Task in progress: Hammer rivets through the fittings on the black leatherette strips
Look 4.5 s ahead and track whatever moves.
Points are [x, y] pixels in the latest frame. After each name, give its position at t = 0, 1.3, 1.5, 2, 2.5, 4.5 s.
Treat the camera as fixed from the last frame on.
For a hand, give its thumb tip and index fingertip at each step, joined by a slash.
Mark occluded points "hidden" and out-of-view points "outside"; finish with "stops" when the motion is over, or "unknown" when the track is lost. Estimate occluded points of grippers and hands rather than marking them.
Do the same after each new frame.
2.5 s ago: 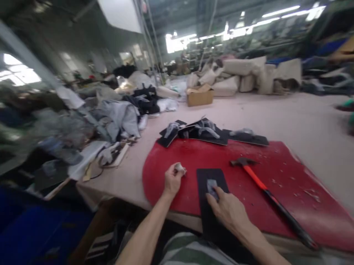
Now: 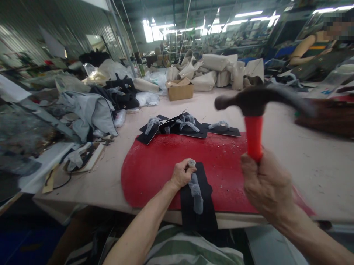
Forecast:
claw hammer with red and black handle: [256, 158] [233, 184] stops
white-wrapped metal punch: [191, 164] [176, 159] [177, 159] [186, 160] [188, 163] hidden
left hand: [194, 169]/[195, 166] [183, 159]/[180, 157] [184, 160]/[181, 157] [193, 162]/[190, 159] [193, 165]/[191, 162] unknown
right hand: [242, 162]/[246, 170] [196, 184]/[196, 176] [198, 174]/[202, 172] [187, 184]/[192, 179] [188, 183]/[193, 180] unknown

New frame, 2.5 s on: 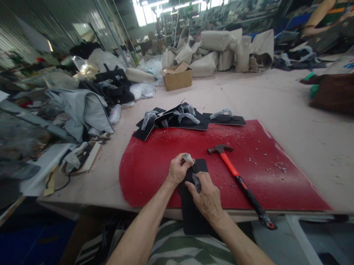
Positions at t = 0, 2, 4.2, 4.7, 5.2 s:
white-wrapped metal punch: [188, 158] hidden hidden hidden [169, 153]
black leatherette strip with wrapped handle: [225, 119] hidden hidden hidden [219, 168]

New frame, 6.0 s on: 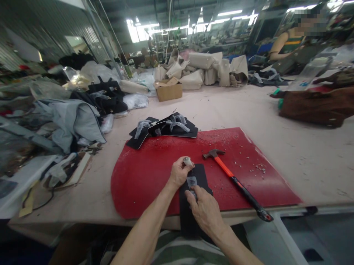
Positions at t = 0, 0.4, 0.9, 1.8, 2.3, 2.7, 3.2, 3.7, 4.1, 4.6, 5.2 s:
claw hammer with red and black handle: [233, 178] [233, 178] [233, 178] [236, 179] [237, 179] [240, 185] stops
white-wrapped metal punch: [188, 161] [187, 161] [191, 167] [192, 169] [192, 166] [192, 167] [167, 154] [177, 165] [179, 162] [179, 165] [182, 168]
black leatherette strip with wrapped handle: [195, 199] [195, 198] [197, 200] [197, 200] [197, 200] [197, 200] [195, 192] [203, 192] [191, 203] stops
left hand: [193, 165]/[190, 159] [192, 164]/[189, 161] [194, 170]/[195, 167] [195, 171]/[196, 169] [194, 172]/[196, 169] [195, 172]/[196, 169] [174, 155]/[171, 153] [183, 167]/[181, 163] [185, 165]/[182, 159] [184, 168]/[181, 164] [185, 174]/[187, 170]
right hand: [190, 191]/[191, 192] [190, 191]/[191, 189] [220, 181]/[221, 175] [228, 175]/[236, 181] [231, 178]/[235, 185] [232, 182]/[229, 175] [201, 183]/[198, 179] [194, 178]/[198, 169] [185, 185]/[186, 180] [185, 187]/[185, 187] [215, 178]/[219, 174]

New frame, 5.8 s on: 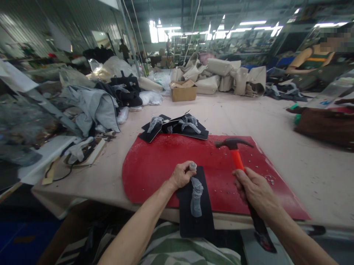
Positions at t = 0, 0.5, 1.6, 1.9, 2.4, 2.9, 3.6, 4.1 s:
claw hammer with red and black handle: [244, 183] [240, 174] [239, 183] [239, 183] [239, 183] [239, 183] [235, 174] [242, 177]
white-wrapped metal punch: [192, 166] [193, 167] [165, 142] [185, 157] [195, 158] [198, 160] [200, 161] [202, 162]
black leatherette strip with wrapped handle: [196, 201] [196, 201] [195, 183] [201, 191] [202, 192] stops
left hand: [195, 172]/[196, 168] [195, 172]/[196, 170] [174, 145]/[171, 142] [191, 160]/[188, 153] [201, 160]/[199, 157] [202, 164]/[202, 161] [203, 167]/[204, 164] [203, 167]/[204, 164]
right hand: [234, 171]/[238, 179] [229, 167]/[233, 175] [200, 178]/[203, 178] [197, 182]/[200, 183] [195, 185]/[201, 186] [220, 178]/[222, 175] [231, 173]/[236, 178] [232, 175]/[236, 181]

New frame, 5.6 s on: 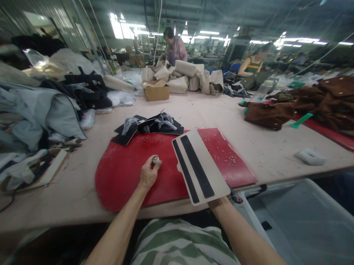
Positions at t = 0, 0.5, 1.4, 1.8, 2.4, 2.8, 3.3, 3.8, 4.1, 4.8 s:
claw hammer with red and black handle: [235, 197] [235, 197] [235, 197] [235, 197] [235, 197] [235, 197] [235, 197] [235, 197] [235, 197] [212, 169]
white-wrapped metal punch: [156, 160] [156, 160] [155, 158] [153, 158] [150, 159] [157, 155] [164, 157] [165, 157] [167, 159] [171, 162]
black leatherette strip with wrapped handle: [148, 128] [148, 128] [149, 125] [155, 121] [171, 186] [180, 188] [175, 184] [178, 184] [178, 184] [179, 187]

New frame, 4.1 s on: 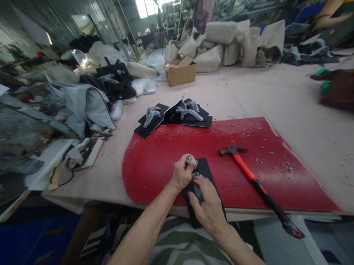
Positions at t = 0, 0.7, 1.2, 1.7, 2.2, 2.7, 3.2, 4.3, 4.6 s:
claw hammer with red and black handle: [254, 180] [257, 187] [292, 161] [243, 175] [248, 179] stops
white-wrapped metal punch: [190, 160] [195, 165] [195, 163] [195, 164] [176, 147] [191, 155] stops
black leatherette strip with wrapped handle: [202, 193] [204, 199] [204, 199] [204, 199] [195, 204] [203, 196] [200, 193] [203, 196] [201, 193]
left hand: [195, 164]/[194, 159] [198, 169]/[200, 167] [198, 169]/[199, 166] [198, 169]/[199, 162] [183, 147]/[181, 145] [198, 159]/[194, 154] [196, 159]/[194, 155] [197, 160]/[196, 157] [195, 158]/[194, 156]
right hand: [192, 193]/[193, 180] [243, 172]/[248, 180] [257, 161]/[259, 168] [235, 172]/[234, 169] [201, 185]/[199, 185] [195, 187]/[201, 178] [193, 188]/[200, 184] [216, 185]/[216, 169] [193, 200]/[192, 189]

